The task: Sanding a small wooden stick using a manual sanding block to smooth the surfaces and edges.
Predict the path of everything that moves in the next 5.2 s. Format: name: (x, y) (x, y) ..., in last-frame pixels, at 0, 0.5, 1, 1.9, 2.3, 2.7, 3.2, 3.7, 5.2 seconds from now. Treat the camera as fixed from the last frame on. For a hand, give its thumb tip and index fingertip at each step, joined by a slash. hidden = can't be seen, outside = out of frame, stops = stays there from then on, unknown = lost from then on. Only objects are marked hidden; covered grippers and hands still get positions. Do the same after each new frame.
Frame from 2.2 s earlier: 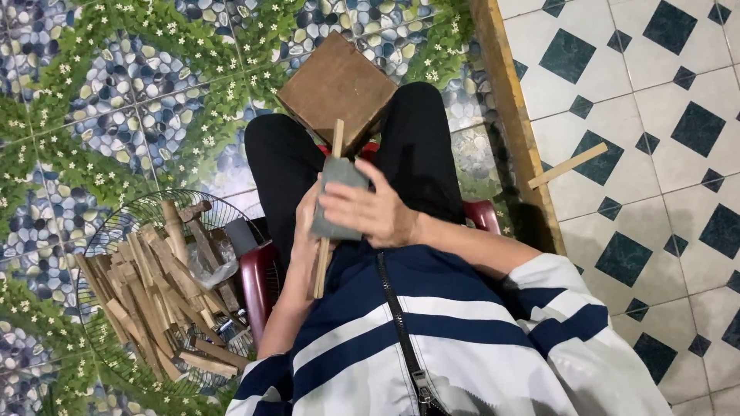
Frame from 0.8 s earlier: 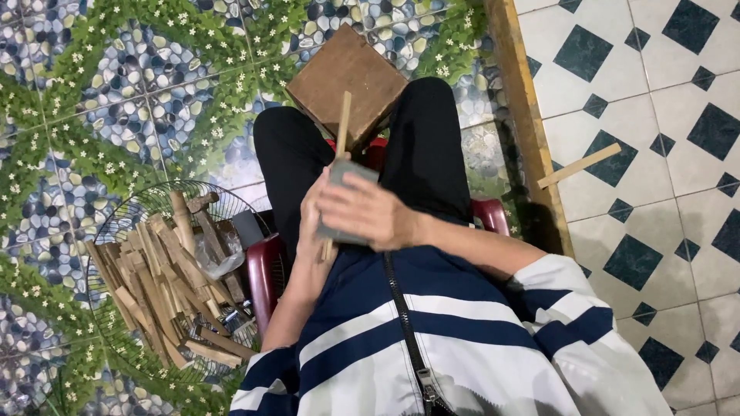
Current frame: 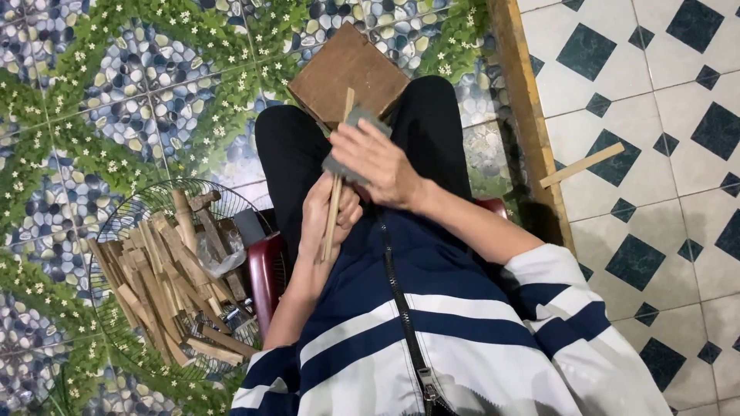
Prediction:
flat light wooden stick: (339, 174) (331, 175) (339, 176) (323, 174) (335, 173) (345, 133) (363, 106) (387, 133) (363, 132)
gray sanding block: (356, 147) (337, 232) (356, 118) (327, 227) (348, 135) (360, 114) (373, 128) (415, 74) (380, 112)
left hand: (327, 169)/(343, 187) (319, 171)/(333, 182) (332, 172)/(350, 153) (310, 156)/(329, 179) (326, 173)/(343, 171) (338, 133)/(353, 126) (355, 100)/(365, 90) (382, 119)/(394, 117) (360, 131)/(366, 121)
right hand: (353, 186)/(329, 151) (358, 270)/(312, 250) (349, 150)/(329, 125) (352, 263)/(304, 245) (349, 167)/(322, 144) (352, 150)/(337, 117) (377, 169)/(351, 138) (406, 96)/(402, 73) (367, 142)/(359, 113)

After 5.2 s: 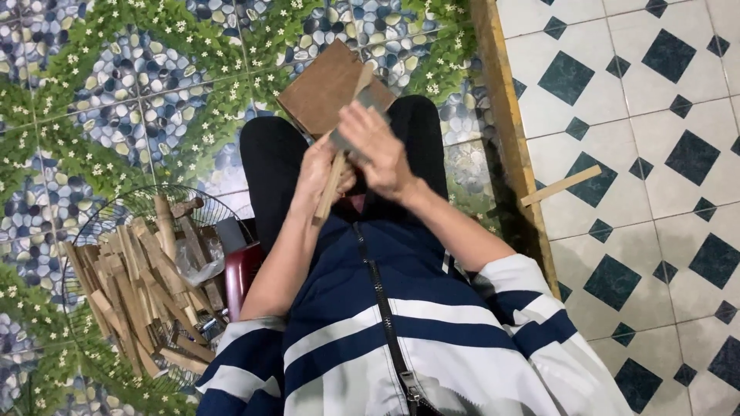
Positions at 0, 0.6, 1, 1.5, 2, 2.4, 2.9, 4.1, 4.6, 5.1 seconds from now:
flat light wooden stick: (345, 143) (344, 130) (365, 151) (328, 130) (351, 142) (357, 153) (327, 129) (325, 128) (362, 157) (331, 129)
gray sanding block: (360, 125) (348, 141) (394, 91) (323, 185) (360, 124) (382, 106) (324, 181) (323, 185) (386, 98) (328, 172)
left hand: (342, 143)/(348, 133) (326, 138)/(342, 119) (361, 138)/(377, 129) (330, 118)/(336, 101) (343, 136)/(357, 132) (353, 143)/(365, 136) (326, 121)/(331, 105) (320, 120)/(328, 105) (357, 150)/(366, 145) (322, 129)/(333, 113)
right hand: (346, 154)/(339, 125) (349, 179)/(326, 146) (384, 118)/(379, 91) (323, 225)/(299, 194) (355, 155)/(342, 124) (367, 131)/(363, 104) (322, 219)/(299, 191) (323, 226)/(298, 197) (374, 128)/(367, 98) (323, 212)/(307, 181)

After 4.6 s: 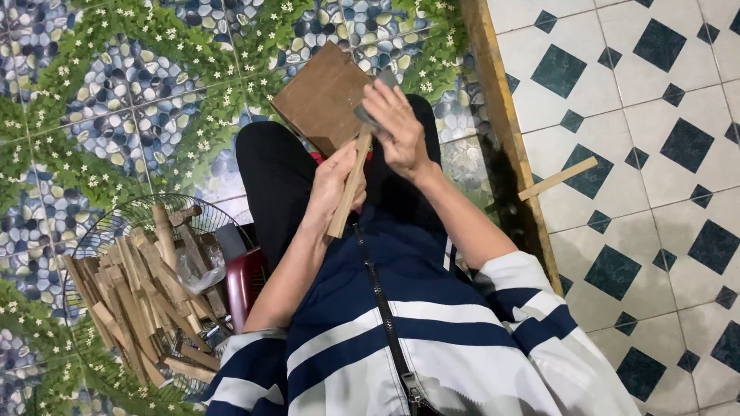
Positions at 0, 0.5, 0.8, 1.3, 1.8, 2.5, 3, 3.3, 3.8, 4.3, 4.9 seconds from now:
flat light wooden stick: (358, 159) (326, 132) (326, 133) (361, 161) (319, 135) (360, 162) (322, 140) (318, 139) (351, 161) (325, 143) (337, 154)
gray sanding block: (379, 101) (325, 177) (320, 189) (381, 101) (318, 190) (381, 98) (324, 176) (320, 192) (372, 107) (330, 157) (348, 130)
left hand: (352, 152)/(361, 147) (317, 133)/(328, 117) (314, 132)/(323, 116) (353, 150)/(363, 146) (313, 141)/(322, 124) (354, 153)/(366, 140) (311, 144)/(321, 125) (303, 128)/(319, 116) (344, 153)/(353, 140) (316, 140)/(324, 125) (329, 152)/(338, 140)
right hand: (369, 131)/(361, 101) (321, 217)/(304, 186) (337, 227)/(300, 200) (368, 130)/(362, 99) (324, 230)/(299, 198) (377, 119)/(369, 96) (317, 214)/(302, 185) (321, 231)/(296, 202) (362, 133)/(355, 104) (326, 192)/(314, 162) (342, 161)/(331, 134)

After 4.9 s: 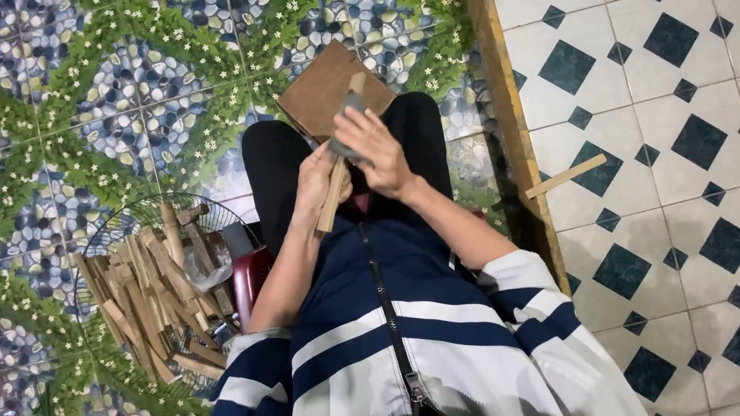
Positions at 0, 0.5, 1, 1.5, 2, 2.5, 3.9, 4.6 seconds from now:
flat light wooden stick: (341, 153) (344, 157) (311, 140) (342, 159) (348, 162) (309, 140) (313, 142) (339, 167)
gray sanding block: (351, 128) (359, 125) (319, 198) (359, 118) (371, 111) (319, 194) (322, 180) (362, 116)
left hand: (333, 151)/(342, 138) (337, 151)/(341, 137) (307, 136)/(308, 120) (336, 153)/(340, 140) (342, 159)/(342, 143) (305, 133)/(307, 117) (308, 138)/(312, 124) (331, 161)/(339, 145)
right hand: (346, 159)/(335, 132) (347, 152)/(341, 126) (322, 236)/(297, 210) (351, 146)/(342, 122) (356, 136)/(353, 111) (316, 234)/(297, 207) (319, 212)/(304, 185) (351, 141)/(344, 116)

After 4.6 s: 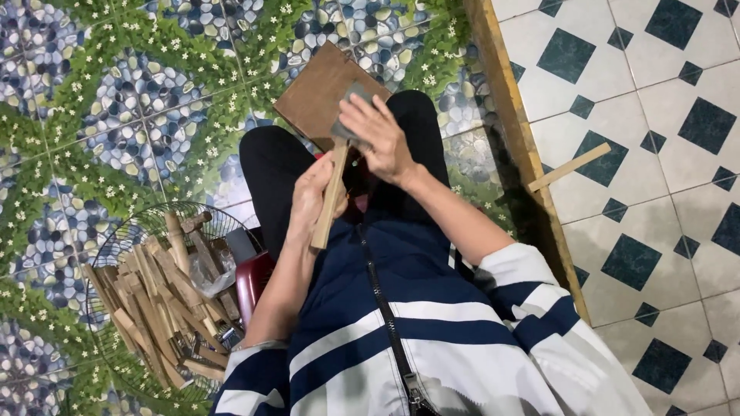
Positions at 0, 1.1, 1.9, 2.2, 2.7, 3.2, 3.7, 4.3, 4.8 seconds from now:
flat light wooden stick: (336, 169) (316, 151) (334, 165) (314, 155) (331, 162) (335, 165) (316, 156) (343, 166) (327, 161)
gray sanding block: (356, 117) (313, 195) (346, 133) (313, 199) (339, 143) (347, 130) (311, 207) (365, 111) (332, 157)
left hand: (328, 163)/(336, 146) (304, 138)/(320, 160) (328, 163)/(339, 154) (303, 139)/(316, 158) (321, 160)/(334, 157) (329, 159)/(346, 175) (323, 168)/(333, 176) (333, 158)/(342, 184) (323, 169)/(332, 176)
right hand: (346, 142)/(338, 117) (329, 233)/(295, 206) (336, 158)/(328, 133) (317, 234)/(295, 206) (336, 163)/(322, 145) (339, 157)/(332, 130) (329, 251)/(291, 221) (353, 135)/(346, 113) (325, 185)/(315, 160)

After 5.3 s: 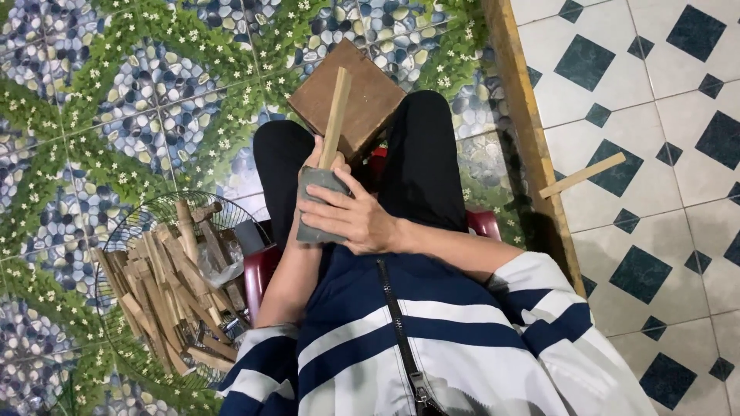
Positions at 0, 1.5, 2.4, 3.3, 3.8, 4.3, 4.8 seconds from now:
flat light wooden stick: (328, 154) (330, 151) (342, 158) (347, 158) (326, 142) (327, 138) (352, 162)
gray sanding block: (324, 205) (325, 188) (353, 138) (361, 124) (328, 179) (332, 175) (384, 102)
left hand: (329, 157)/(341, 167) (329, 153)/(343, 168) (331, 156)/(350, 170) (335, 150)/(354, 171) (311, 141)/(323, 157) (316, 136)/(328, 156) (343, 162)/(361, 150)
right hand: (333, 246)/(300, 219) (335, 220)/(309, 195) (343, 170)/(336, 142) (354, 151)/(347, 125) (323, 213)/(311, 182) (345, 214)/(315, 183) (371, 130)/(368, 102)

